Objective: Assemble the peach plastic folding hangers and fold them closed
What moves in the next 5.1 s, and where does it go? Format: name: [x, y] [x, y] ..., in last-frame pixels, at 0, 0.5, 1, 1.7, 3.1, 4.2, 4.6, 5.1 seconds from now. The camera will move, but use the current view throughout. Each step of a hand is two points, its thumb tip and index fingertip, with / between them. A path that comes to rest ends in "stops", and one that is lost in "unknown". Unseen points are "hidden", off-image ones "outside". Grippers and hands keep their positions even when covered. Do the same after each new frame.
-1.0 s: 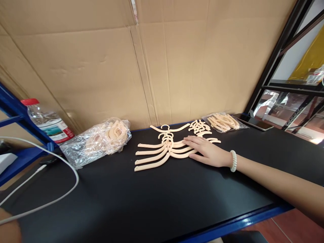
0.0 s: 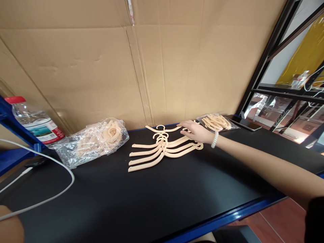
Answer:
peach plastic folding hanger: [163, 131] [162, 131] [164, 114] [168, 129] [169, 134] [167, 134] stops
peach hooked hanger end piece: hidden hidden hidden hidden hidden [200, 124] [203, 121] [209, 130]
right hand: [180, 132]/[176, 128] [171, 129]/[170, 125] [179, 118]/[180, 120] [181, 137]/[182, 137] [202, 128]/[196, 130] [200, 130]/[199, 133] [202, 122]/[204, 125] [201, 116]/[210, 121]

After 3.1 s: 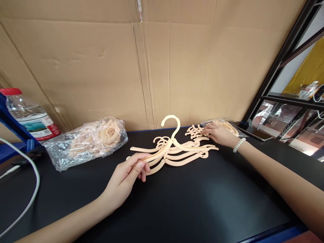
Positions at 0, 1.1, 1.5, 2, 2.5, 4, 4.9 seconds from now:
peach plastic folding hanger: [172, 139] [170, 139] [170, 138] [169, 139] [163, 135] [167, 139] [165, 138]
peach hooked hanger end piece: hidden [205, 130] [209, 127] [218, 137] [212, 119] [202, 133] [205, 131]
left hand: [145, 161]/[152, 159] [143, 160]/[151, 158] [143, 160]/[151, 157] [144, 159]/[151, 156] [141, 157]/[147, 156] [141, 158]/[145, 158] [139, 157]/[145, 158]
right hand: [208, 134]/[201, 135] [205, 136]/[203, 139] [208, 127]/[211, 131] [209, 120]/[219, 127] [207, 121]/[201, 122] [202, 140]/[205, 143] [198, 142]/[204, 143]

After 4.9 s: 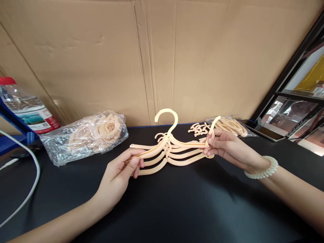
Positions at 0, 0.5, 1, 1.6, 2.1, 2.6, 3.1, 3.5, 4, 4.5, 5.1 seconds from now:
peach plastic folding hanger: [168, 135] [163, 131] [175, 185] [165, 166] [165, 164] [168, 152] [168, 151] stops
peach plastic folding hanger: [167, 159] [167, 159] [167, 159] [167, 159] [166, 155] [169, 147] [167, 145] stops
peach plastic folding hanger: [167, 155] [167, 155] [167, 155] [167, 155] [166, 151] [169, 145] [167, 142] stops
peach hooked hanger end piece: [213, 128] [215, 123] [218, 154] [214, 158] [220, 155] [223, 151] [220, 154] stops
left hand: [140, 155]/[145, 156] [137, 154]/[142, 153] [142, 175]/[137, 185] [149, 185]/[150, 174] [165, 232]/[166, 178] [166, 191]/[166, 160] [164, 186]/[166, 160] [161, 189]/[165, 163] [160, 188]/[164, 165] [158, 182]/[162, 161] [158, 183]/[161, 159]
right hand: [205, 140]/[212, 142] [207, 133]/[206, 134] [218, 146]/[220, 146] [212, 152]/[218, 151] [184, 171]/[183, 145] [185, 158]/[185, 138] [216, 125]/[212, 127] [204, 126]/[206, 124] [198, 122]/[199, 122] [193, 129]/[192, 128] [182, 147]/[177, 134]

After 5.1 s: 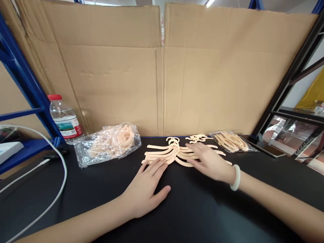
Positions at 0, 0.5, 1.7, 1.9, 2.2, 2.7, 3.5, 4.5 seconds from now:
peach plastic folding hanger: [175, 158] [176, 154] [177, 155] [177, 155] [177, 155] [177, 155] [177, 155] [180, 162]
peach hooked hanger end piece: [227, 163] [216, 149] [213, 155] [213, 155] [213, 155] [213, 155] [213, 155] [219, 157]
peach hooked hanger end piece: hidden hidden hidden hidden hidden [204, 132] [157, 166] [150, 164]
left hand: [169, 188]/[171, 166] [166, 185]/[168, 163] [162, 181]/[171, 177] [162, 182]/[171, 178] [162, 182]/[171, 178] [168, 190]/[177, 185] [167, 170]/[165, 180] [166, 168]/[161, 174]
right hand: [190, 156]/[185, 145] [193, 158]/[186, 150] [205, 143]/[200, 141] [202, 146]/[198, 144] [201, 146]/[200, 146] [205, 140]/[199, 133] [185, 186]/[173, 179] [189, 166]/[191, 168]

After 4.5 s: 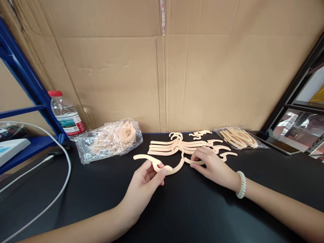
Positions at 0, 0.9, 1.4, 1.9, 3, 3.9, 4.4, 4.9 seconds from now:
peach plastic folding hanger: [183, 159] [202, 150] [204, 147] [205, 148] [205, 157] [204, 158] [210, 142] [192, 167]
peach hooked hanger end piece: [226, 155] [236, 156] [238, 156] [239, 155] [235, 156] [245, 165] [258, 169] [249, 171]
peach hooked hanger end piece: [151, 161] [149, 152] [148, 154] [151, 152] [152, 155] [145, 157] [149, 145] [139, 168]
left hand: [168, 165]/[163, 171] [159, 158]/[158, 162] [163, 162]/[161, 166] [164, 162]/[164, 166] [164, 167]/[159, 170] [165, 166]/[158, 169] [173, 184]/[173, 189] [174, 209]/[186, 192]
right hand: [193, 163]/[195, 165] [202, 152]/[203, 158] [204, 149]/[204, 154] [206, 152]/[204, 154] [204, 160]/[203, 163] [203, 159]/[202, 161] [209, 141]/[210, 146] [193, 165]/[196, 171]

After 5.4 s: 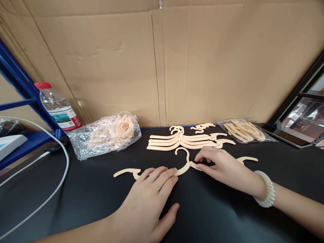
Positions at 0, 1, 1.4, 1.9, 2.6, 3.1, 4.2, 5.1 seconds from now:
peach plastic folding hanger: [189, 163] [184, 157] stops
peach hooked hanger end piece: [246, 159] [240, 155] [240, 154] [236, 157] stops
peach hooked hanger end piece: [131, 171] [131, 161] stops
peach hooked hanger end piece: hidden hidden hidden hidden hidden hidden [200, 124] [206, 120]
left hand: [176, 205]/[182, 181] [171, 201]/[178, 174] [171, 198]/[180, 177] [176, 211]/[193, 202] [177, 212]/[194, 203] [177, 211]/[194, 204] [174, 213]/[192, 210] [173, 214]/[190, 208]
right hand: [197, 164]/[198, 166] [202, 164]/[199, 165] [202, 163]/[200, 165] [198, 198]/[193, 200] [198, 199]/[193, 200] [197, 198]/[193, 200] [196, 128]/[197, 125] [209, 116]/[209, 120]

